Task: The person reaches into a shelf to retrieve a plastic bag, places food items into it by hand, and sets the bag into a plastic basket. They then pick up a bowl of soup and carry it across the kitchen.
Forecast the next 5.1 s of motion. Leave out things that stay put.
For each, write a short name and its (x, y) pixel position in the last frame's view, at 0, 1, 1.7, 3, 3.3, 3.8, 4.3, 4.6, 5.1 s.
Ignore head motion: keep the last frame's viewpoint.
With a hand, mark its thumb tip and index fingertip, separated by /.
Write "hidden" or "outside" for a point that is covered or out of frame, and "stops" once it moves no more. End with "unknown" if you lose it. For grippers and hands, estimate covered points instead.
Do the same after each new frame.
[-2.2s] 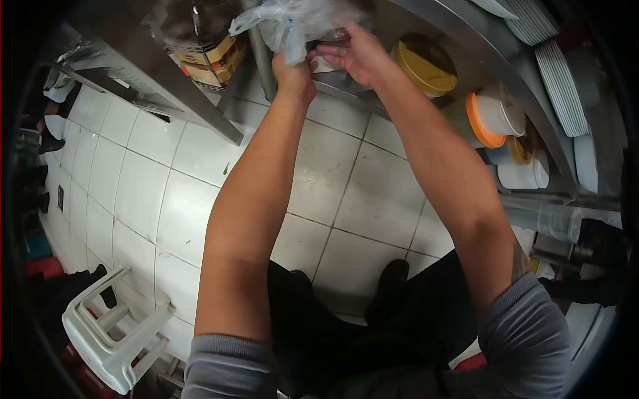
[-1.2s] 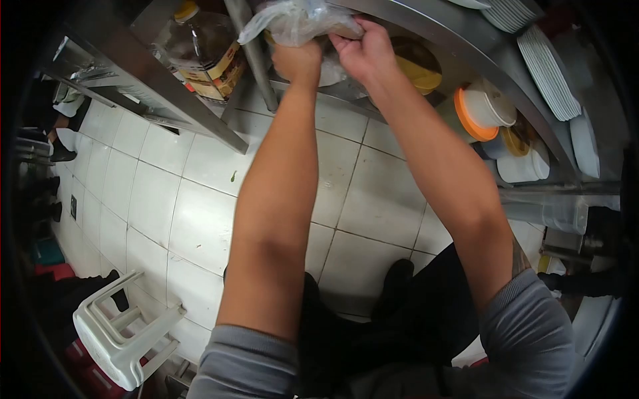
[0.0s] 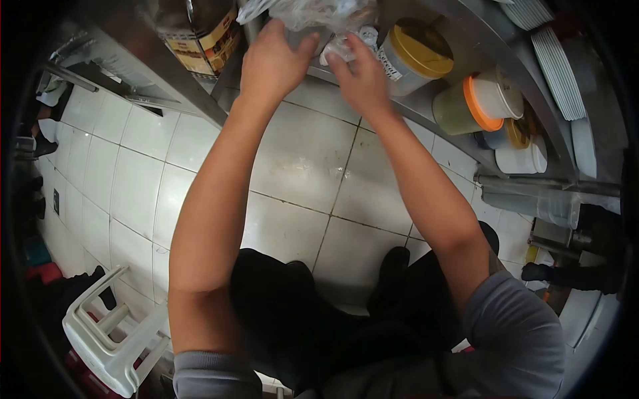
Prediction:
left hand: (313, 40)/(286, 25) outside outside unknown
right hand: (332, 59)/(350, 38) (423, 73)/(435, 59) outside unknown

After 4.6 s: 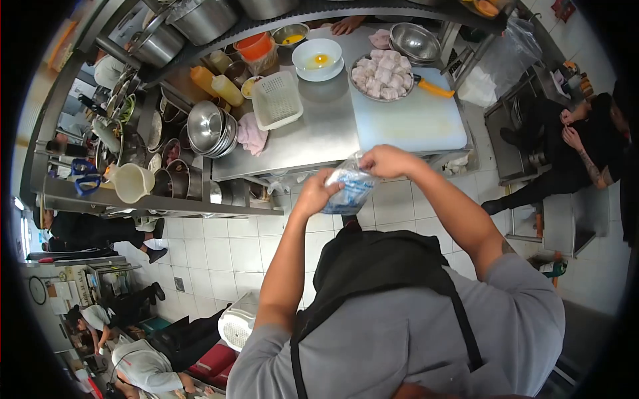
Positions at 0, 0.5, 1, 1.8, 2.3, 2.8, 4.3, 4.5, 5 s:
blue-printed pack of plastic bags: (347, 188) (344, 149) (339, 135) (334, 132) (336, 128) (324, 134) (348, 142) (377, 133) (441, 115)
white plastic basket: (277, 100) (277, 100) (277, 100) (277, 100) (277, 100) (277, 100) (281, 112) (280, 126) (280, 126)
left hand: (343, 186)/(338, 175) (333, 129)/(332, 128) (325, 124)/(310, 123) (317, 125)/(315, 126) (314, 113)/(297, 112) (328, 124)/(318, 119) (276, 136)/(281, 137) (273, 156)/(276, 161) (363, 114)/(358, 105)
right hand: (370, 173)/(362, 168) (360, 124)/(351, 124) (348, 109)/(349, 107) (337, 109)/(338, 108) (333, 108)/(331, 109) (329, 114)/(328, 116) (369, 125)/(366, 123) (394, 117)/(390, 114) (457, 104)/(455, 102)

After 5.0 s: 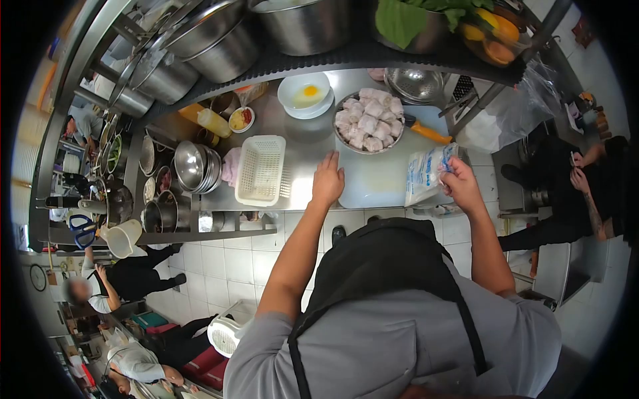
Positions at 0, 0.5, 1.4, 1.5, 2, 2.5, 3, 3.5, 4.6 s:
blue-printed pack of plastic bags: (427, 175) (383, 196) (323, 183) (323, 183) (323, 183) (323, 183) (323, 183) (323, 179) (304, 185)
left hand: (340, 169)/(336, 157) (385, 213)/(371, 180) unknown
right hand: (441, 175)/(439, 171) (405, 190)/(400, 183) unknown

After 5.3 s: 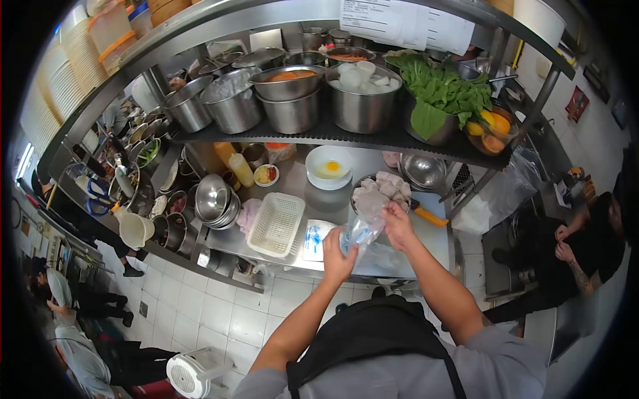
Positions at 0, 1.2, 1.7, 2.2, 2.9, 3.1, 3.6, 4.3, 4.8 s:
blue-printed pack of plastic bags: (324, 240) (328, 239) (327, 239) (327, 239) (315, 244) (319, 246) (322, 248) (328, 221) (328, 221)
small clear plastic bag: (365, 221) (395, 253) (395, 253) (395, 253) (395, 253) (395, 253) (395, 253) (395, 253) (419, 265)
crumpled clear plastic wrapper: hidden (369, 228) (379, 229) (358, 256) hidden hidden hidden hidden (308, 199)
left hand: (358, 248)/(338, 228) (359, 240)/(359, 233) (366, 250)/(360, 245) (340, 237)/(337, 238) (346, 251)/(346, 248) (342, 253)/(337, 242) (351, 251)/(346, 236) (379, 264)/(380, 252) (331, 211)/(313, 205)
right hand: (383, 209)/(383, 208) (456, 244)/(459, 242) (383, 237)/(379, 232) (360, 254)/(358, 255) (327, 242)/(323, 244) (329, 245)/(324, 244) (350, 242)/(351, 235) (434, 262)/(436, 257) (427, 262)/(419, 254)

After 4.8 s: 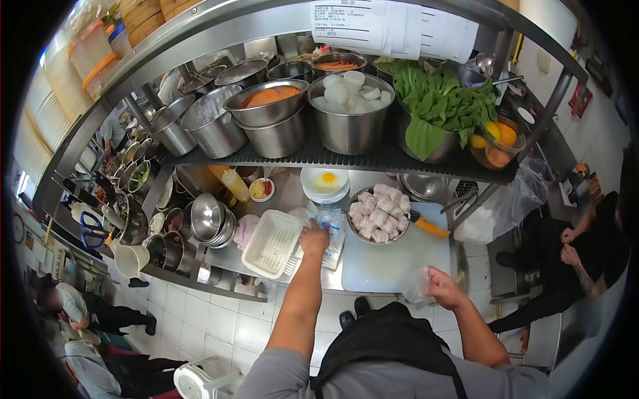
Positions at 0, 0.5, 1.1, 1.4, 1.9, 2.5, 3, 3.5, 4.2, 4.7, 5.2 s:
small clear plastic bag: (417, 286) (400, 280) (338, 257) (347, 262) (337, 259) (340, 242) (344, 271) (350, 273) (354, 271) (371, 265) (362, 264)
handful of raw meat pieces: hidden hidden hidden hidden hidden hidden hidden (380, 217) (380, 214) (399, 226) (387, 272)
left hand: (327, 227)/(309, 220) (291, 262)/(283, 255) (318, 239)/(318, 239) (332, 266)/(325, 253) (319, 256)/(315, 252) (333, 272)/(340, 257) (340, 281)/(340, 271) (373, 278)/(361, 267) (369, 273)/(361, 268) (372, 268)/(366, 266) (381, 268)/(378, 267)
right hand: (424, 285)/(417, 276) (403, 266)/(402, 271) (355, 244)/(355, 242) (368, 251)/(369, 248) (358, 254)/(362, 245) (380, 259)/(368, 247) (383, 250)/(377, 241) (381, 227)/(384, 209) (379, 223)/(382, 208) (400, 229)/(395, 223) (384, 268)/(379, 266)

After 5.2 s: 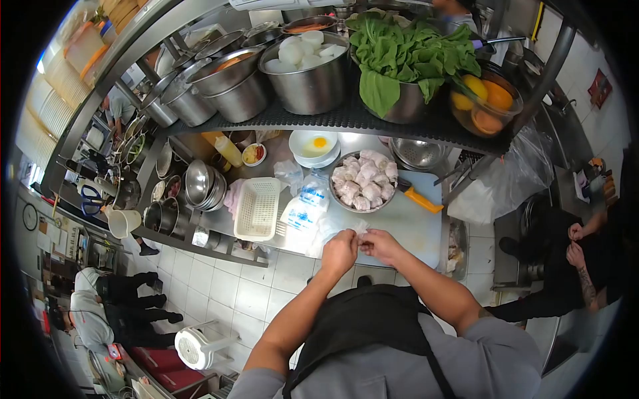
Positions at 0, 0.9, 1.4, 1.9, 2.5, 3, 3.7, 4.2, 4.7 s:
small clear plastic bag: (341, 232) (332, 238) (352, 244) (364, 239) (339, 237) (353, 243) (349, 236) (340, 233) (339, 231)
handful of raw meat pieces: (365, 242) (361, 238) (358, 236) hidden hidden (349, 240) (343, 245) hidden hidden
left hand: (355, 238)/(352, 236) (363, 239)/(355, 234) (332, 228)/(326, 227) (365, 236)/(361, 225) (379, 230)/(376, 224) (343, 220)/(339, 225) (332, 211)/(330, 213) (368, 244)/(359, 239) (360, 237)/(355, 227)
right hand: (362, 238)/(357, 235) (353, 241)/(349, 236) (360, 243)/(357, 231) (363, 248)/(359, 240) (362, 240)/(360, 228) (350, 248)/(348, 235) (345, 251)/(344, 242) (356, 243)/(351, 241) (355, 251)/(352, 243)

